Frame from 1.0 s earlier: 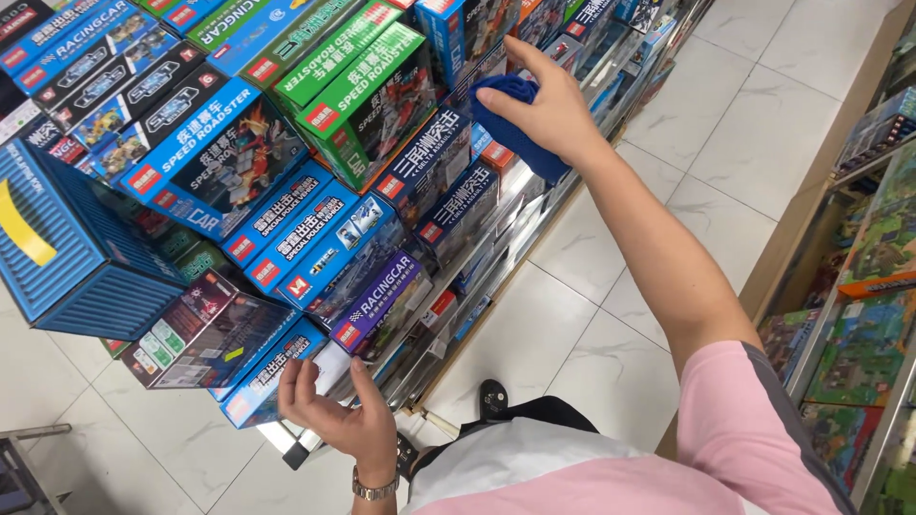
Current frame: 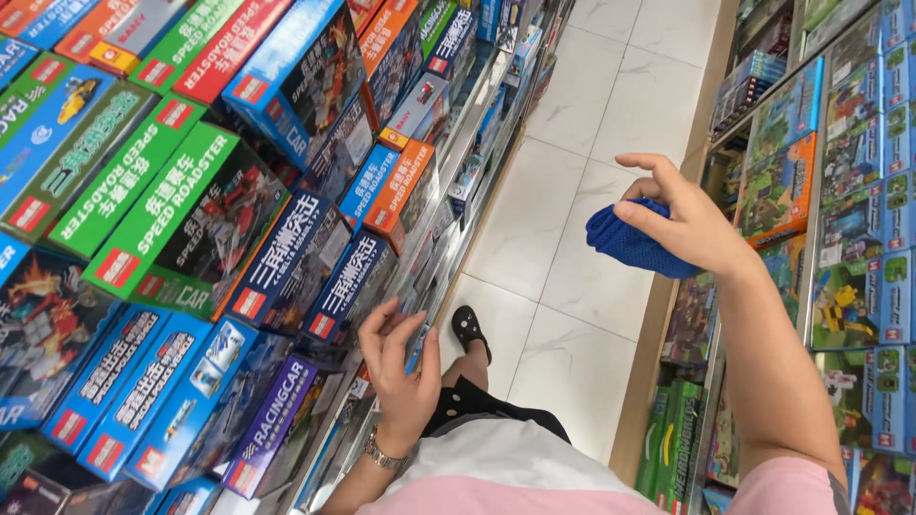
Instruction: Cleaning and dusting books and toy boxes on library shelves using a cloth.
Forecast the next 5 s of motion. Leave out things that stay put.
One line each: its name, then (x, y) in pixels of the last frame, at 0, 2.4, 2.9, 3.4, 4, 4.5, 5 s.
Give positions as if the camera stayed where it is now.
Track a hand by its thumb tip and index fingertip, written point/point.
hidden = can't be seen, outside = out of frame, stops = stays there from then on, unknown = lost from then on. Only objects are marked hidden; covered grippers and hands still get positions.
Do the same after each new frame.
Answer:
blue cleaning cloth: (637, 240) hidden outside outside outside outside outside
navy Delta Assault toy box: hidden hidden (442, 21) (413, 52) outside outside outside
left hand: (433, 332)/(423, 315) (400, 167)/(395, 157) (418, 167)/(410, 160) (428, 167)/(417, 160) (325, 64)/outside (325, 96)/(285, 30) (324, 96)/(282, 26)

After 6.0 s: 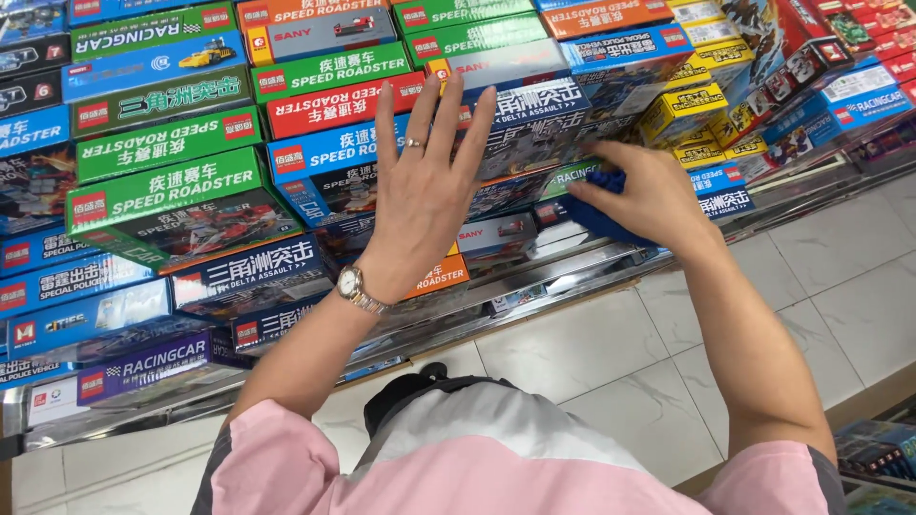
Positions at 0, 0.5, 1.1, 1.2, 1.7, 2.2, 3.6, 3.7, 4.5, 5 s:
blue cleaning cloth: (601, 212) (616, 385) (592, 444) (579, 442) (423, 473) outside outside outside outside outside
left hand: (470, 169)/(488, 95) (508, 320)/(513, 291) (538, 394)/(536, 373) (522, 403)/(519, 382) outside outside outside outside outside outside
right hand: (571, 190)/(585, 154) (594, 362)/(594, 339) (570, 424)/(576, 406) (555, 424)/(560, 403) (388, 484)/(392, 446) outside outside outside outside outside

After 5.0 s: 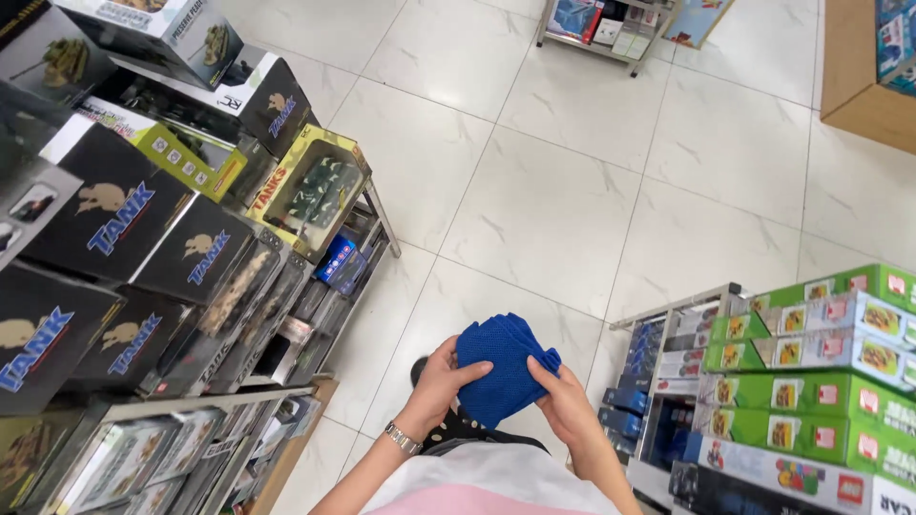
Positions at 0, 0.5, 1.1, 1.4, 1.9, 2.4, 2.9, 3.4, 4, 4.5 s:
blue cleaning cloth: (501, 368) (477, 186) (478, 56) outside outside outside outside outside outside outside
left hand: (490, 366)/(486, 339) (471, 166)/(465, 135) (458, 26)/(454, 21) outside outside outside outside outside outside outside
right hand: (535, 361)/(523, 355) (492, 195)/(484, 195) (493, 73)/(486, 81) outside/(475, 1) outside outside outside outside outside outside

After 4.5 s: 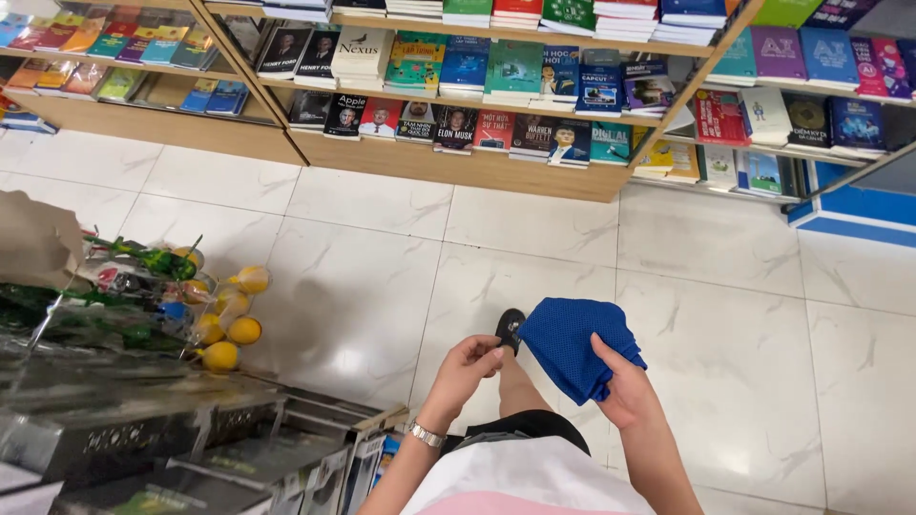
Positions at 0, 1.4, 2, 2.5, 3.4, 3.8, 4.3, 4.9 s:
blue cleaning cloth: (580, 345) (574, 34) outside outside outside outside outside outside
left hand: (500, 351)/(501, 343) outside outside outside outside outside outside outside
right hand: (598, 336)/(587, 328) (587, 20)/(585, 30) outside outside outside outside outside outside

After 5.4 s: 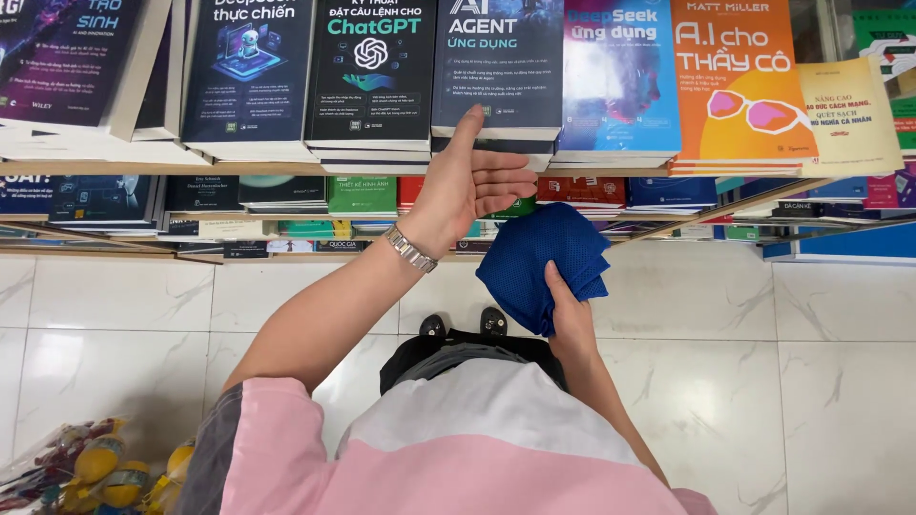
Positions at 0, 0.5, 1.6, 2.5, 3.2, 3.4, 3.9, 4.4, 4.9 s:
blue cleaning cloth: (542, 266) (541, 270) (542, 266) (511, 199) (532, 254) (640, 268) (586, 293) (585, 318) (594, 332)
gray-blue AI Agent book: (497, 57) (501, 51) (492, 125) (520, 281) (490, 303) (512, 266) (502, 123) (488, 69) (490, 59)
left hand: (471, 108)/(521, 163) (502, 136)/(518, 141) (521, 259)/(502, 234) (440, 304)/(455, 285) (466, 302)/(472, 266) (443, 296)/(451, 265) (475, 200)/(506, 217) (460, 146)/(495, 161) (512, 161)/(531, 175)
right hand: (552, 264)/(549, 249) (554, 266)/(551, 250) (544, 260)/(542, 240) (609, 238)/(569, 218) (529, 292)/(540, 233) (617, 268)/(623, 238) (610, 286)/(603, 266) (607, 314)/(602, 298) (618, 328)/(608, 311)

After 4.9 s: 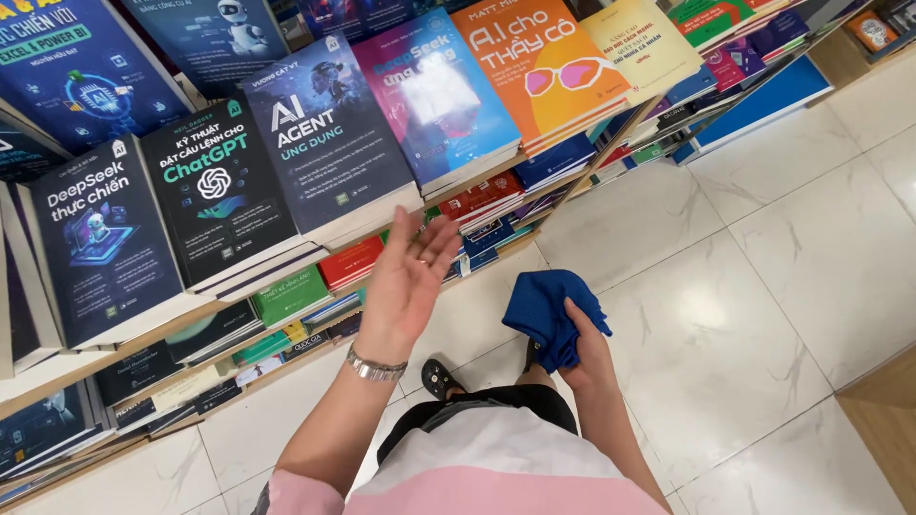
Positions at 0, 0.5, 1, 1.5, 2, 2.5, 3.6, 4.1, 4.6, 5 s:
blue cleaning cloth: (554, 315) (653, 290) (684, 268) (677, 186) (772, 219) (726, 295) (712, 258) (714, 229) (708, 255) (860, 166)
orange book with sunglasses cover: (541, 60) (539, 63) (567, 101) (745, 265) (726, 280) (721, 237) (531, 75) (515, 74) stops
small pale yellow book: (641, 46) (641, 46) (641, 46) (641, 46) (641, 46) (641, 46) (641, 46) (638, 48) (770, 170) (732, 175)
left hand: (391, 215)/(419, 215) (554, 100)/(583, 134) (584, 157)/(595, 149) (677, 309)/(689, 309) (667, 319)/(671, 312) (696, 312)/(688, 296) (557, 125)/(593, 135) (631, 92)/(646, 108) (710, 209)/(718, 225) (684, 213)/(688, 222)
right hand: (570, 301)/(556, 290) (671, 278)/(657, 267) (707, 256)/(680, 247) (767, 223)/(720, 212) (810, 226)/(766, 213) (723, 313)/(718, 266) (724, 251)/(704, 236) (727, 221)/(710, 209) (740, 220)/(707, 213) (895, 175)/(858, 153)

